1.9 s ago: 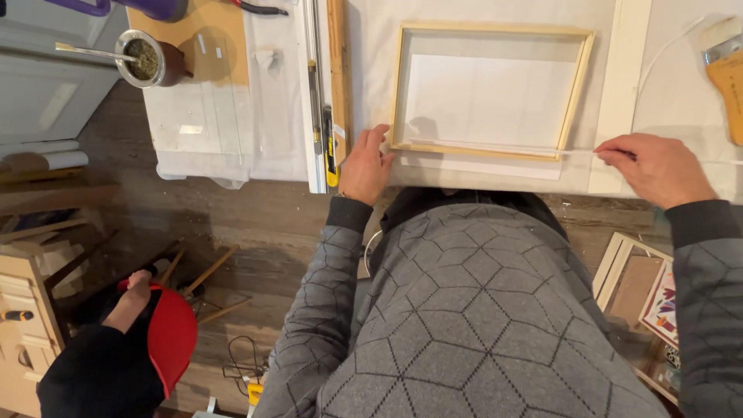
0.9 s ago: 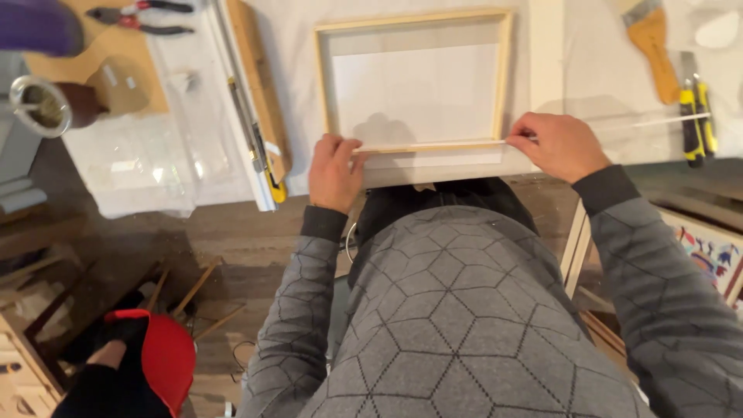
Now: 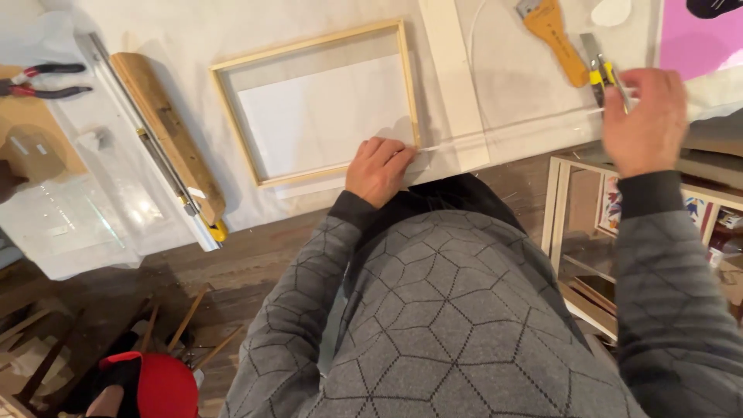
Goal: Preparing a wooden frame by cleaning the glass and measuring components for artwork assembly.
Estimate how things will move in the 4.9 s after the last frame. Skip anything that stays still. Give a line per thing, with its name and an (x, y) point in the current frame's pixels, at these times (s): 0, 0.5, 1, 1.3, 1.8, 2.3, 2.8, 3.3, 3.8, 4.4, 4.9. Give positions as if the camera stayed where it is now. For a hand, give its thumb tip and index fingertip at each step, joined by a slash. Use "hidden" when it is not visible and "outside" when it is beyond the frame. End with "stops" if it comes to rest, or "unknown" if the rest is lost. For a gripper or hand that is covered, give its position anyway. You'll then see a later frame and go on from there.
black and yellow utility knife: (601, 75) (601, 82) (627, 127) (457, 176) (432, 187) (433, 187) (431, 187) (432, 185) (432, 186) (431, 187) (482, 147)
thin white spacer strip: (430, 149) (428, 146) (423, 146) (424, 146) (423, 147) (424, 146) (423, 148) (422, 148) (423, 149) (422, 150) (335, 175)
right hand: (609, 99)/(615, 93) (601, 101)/(628, 88) (612, 127)/(638, 120) (451, 184)/(470, 164) (425, 204)/(439, 185) (425, 205)/(440, 189) (424, 206)/(439, 194) (424, 204)/(440, 198) (424, 205)/(440, 200) (422, 206)/(440, 202) (473, 160)/(486, 143)

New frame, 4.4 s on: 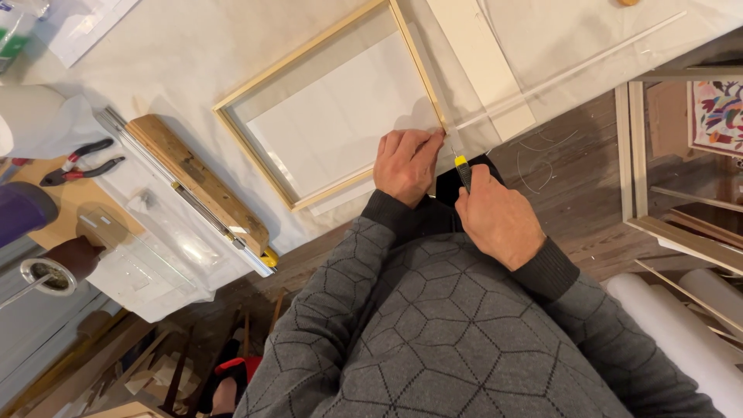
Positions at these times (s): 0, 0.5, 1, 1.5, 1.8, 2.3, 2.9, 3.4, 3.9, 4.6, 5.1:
black and yellow utility knife: (464, 173) (516, 121) (548, 90) (596, 79) (588, 73) outside outside outside outside outside outside
thin white spacer strip: (450, 129) (363, 175) (371, 170) stops
thin white spacer strip: hidden (566, 72) (579, 72) (547, 105) (528, 101) (378, 76) (303, 58) (307, 46) (331, 20) (303, 45) (303, 43)
left hand: (439, 143)/(442, 129) (437, 144)/(441, 129) (453, 139)/(449, 128) (500, 139)/(495, 116) (439, 130)/(438, 124) (287, 122)/(276, 115) (234, 119)/(210, 100) (228, 106)/(219, 99) (340, 31)/outside (382, 3)/outside (379, 8)/(374, 3)
right hand: (460, 193)/(479, 184) (509, 133)/(522, 110) (530, 107)/(542, 89) (569, 96)/(578, 75) (567, 93)/(581, 73) (507, 35)/(517, 27) outside outside outside outside unknown

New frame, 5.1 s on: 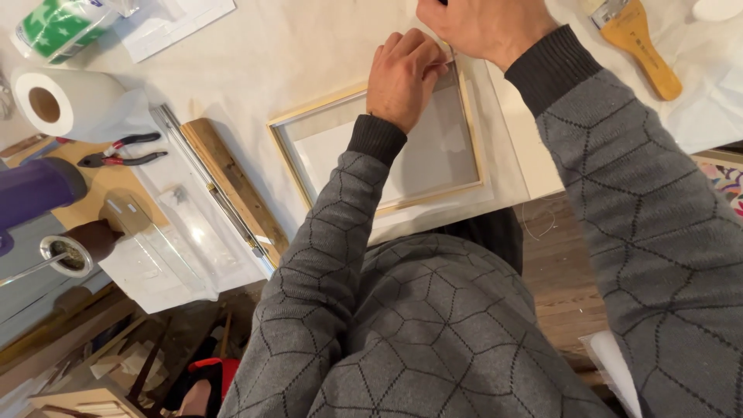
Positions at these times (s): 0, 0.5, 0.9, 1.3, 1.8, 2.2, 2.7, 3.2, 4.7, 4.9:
black and yellow utility knife: outside outside outside outside outside (471, 34) (564, 153) (568, 169) (572, 258) (562, 227)
thin white spacer strip: (366, 89) (365, 87) (362, 90) (362, 98) (361, 102) (356, 94) (353, 213) (412, 274) (455, 271) (469, 278)
thin curved white trimming: (534, 93) (534, 93) (534, 93) (534, 93) (534, 93) (534, 93) (534, 93) (543, 125) hidden hidden
left hand: (439, 67)/(437, 63) (440, 67)/(438, 62) (440, 71)/(438, 67) (441, 73)/(440, 69) (439, 78)/(434, 72) (437, 70)/(436, 62) (422, 192)/(412, 190) (477, 250)/(487, 236) (509, 242)/(504, 237) (528, 243)/(523, 231)

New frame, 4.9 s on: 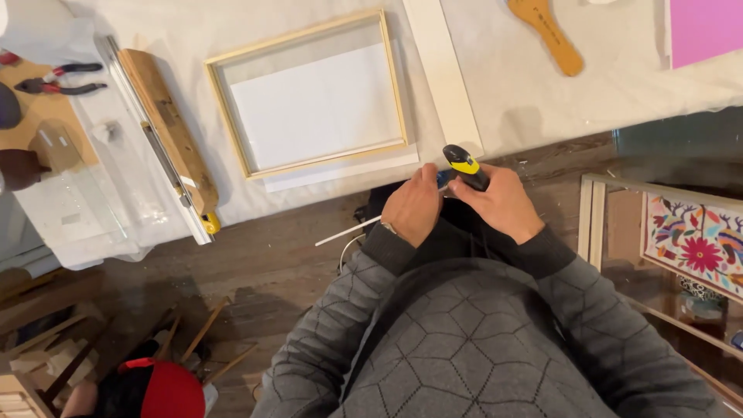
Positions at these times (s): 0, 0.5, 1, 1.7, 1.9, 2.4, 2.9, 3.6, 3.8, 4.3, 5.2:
black and yellow utility knife: (467, 168) (531, 170) (589, 206) (481, 196) (477, 197) (478, 198) (479, 199) (478, 199) (477, 199) (477, 200) (523, 120)
thin white spacer strip: (380, 219) (378, 192) (382, 182) (385, 182) (383, 181) (384, 181) (384, 181) (386, 181) (385, 180) (384, 185) (352, 181)
left hand: (437, 187)/(432, 174) (432, 175)/(441, 163) (432, 168)/(449, 149) (436, 168)/(453, 147) (436, 167)/(452, 147) (435, 167)/(453, 148) (435, 167)/(452, 148) (433, 168)/(451, 146) (433, 168)/(451, 147) (433, 168)/(450, 147) (413, 182)/(420, 155)
right hand: (455, 184)/(461, 179) (523, 164)/(516, 165) (578, 237)/(580, 190) (480, 210)/(488, 181) (477, 212)/(484, 184) (478, 211)/(485, 186) (479, 212)/(485, 186) (477, 210)/(489, 193) (477, 210)/(489, 193) (477, 213)/(489, 197) (463, 149)/(473, 120)

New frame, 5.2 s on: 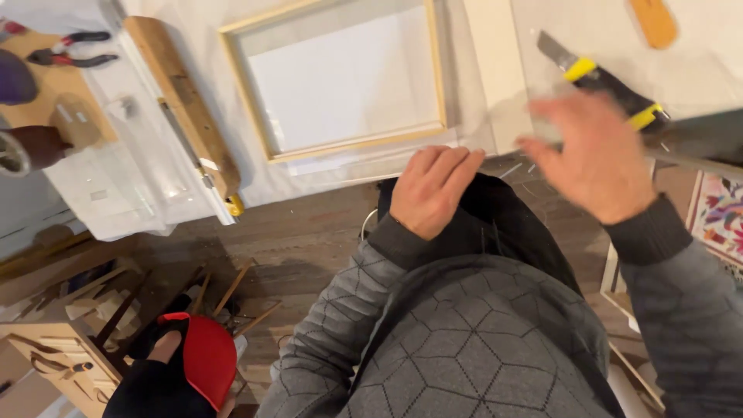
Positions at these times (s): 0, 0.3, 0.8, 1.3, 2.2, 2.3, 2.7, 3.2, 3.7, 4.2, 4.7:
light wooden frame with glass: (339, 75) (339, 75) (339, 75) (339, 75) (339, 75) (339, 75) (339, 87) (340, 83) (347, 78) (377, 88) (375, 88)
thin white spacer strip: (392, 175) (332, 111) (311, 25) (302, 31) (310, 8) (312, 9) (300, 5) stops
grey padded swivel chair: hidden hidden (280, 295) (280, 295) (280, 295) (280, 295) (280, 295) (280, 295) (357, 323) (385, 319) (376, 285)
left hand: (464, 178)/(477, 147) (409, 134)/(413, 98) (206, 74)/(173, 38) (221, 67)/(204, 30) (229, 50)/(225, 42) (229, 51)/(225, 41) (252, 114)/(243, 98) (255, 126)/(244, 109) (382, 292)/(363, 264) (401, 300)/(387, 276) (406, 252)/(383, 232)
right hand: (525, 136)/(543, 102) (452, 116)/(456, 107) (411, 26)/(413, 25) (409, 23)/(414, 21) (412, 4)/outside outside (431, 68)/(439, 48) (431, 82)/(436, 61) (438, 88)/(436, 60) (460, 95)/(463, 67) (454, 102)/(453, 77)

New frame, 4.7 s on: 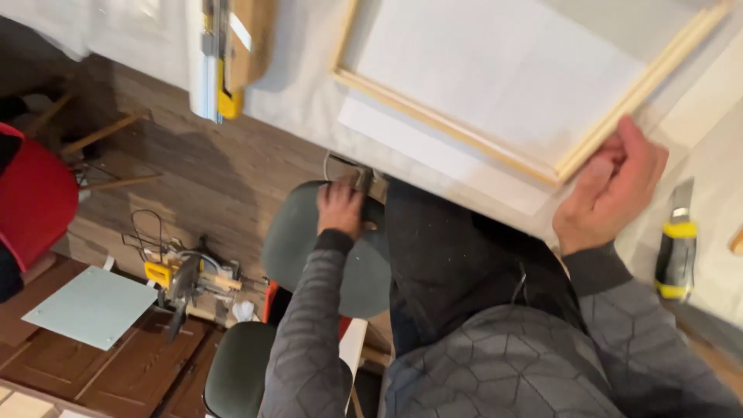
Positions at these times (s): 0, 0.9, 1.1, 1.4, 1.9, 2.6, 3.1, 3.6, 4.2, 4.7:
light wooden frame with glass: (511, 58) (514, 47) (522, 24) (533, 9) (512, 8) (491, 25) (496, 19) (499, 5) (493, 34) (519, 25)
left hand: (369, 226)/(358, 194) (306, 205)/(302, 189) (299, 190)/(301, 174) (302, 173)/(304, 155) (308, 74)/(284, 27) (318, 99)/outside (324, 85)/outside (321, 74)/outside (319, 73)/(298, 25) (283, 56)/(281, 25)
right hand: (599, 159)/(619, 128) (593, 152)/(647, 110) (598, 141)/(650, 100) (627, 132)/(686, 92) (605, 145)/(679, 103) (557, 161)/(657, 114) (569, 159)/(649, 117) (604, 160)/(639, 137) (550, 217)/(565, 199) (563, 209)/(573, 198)

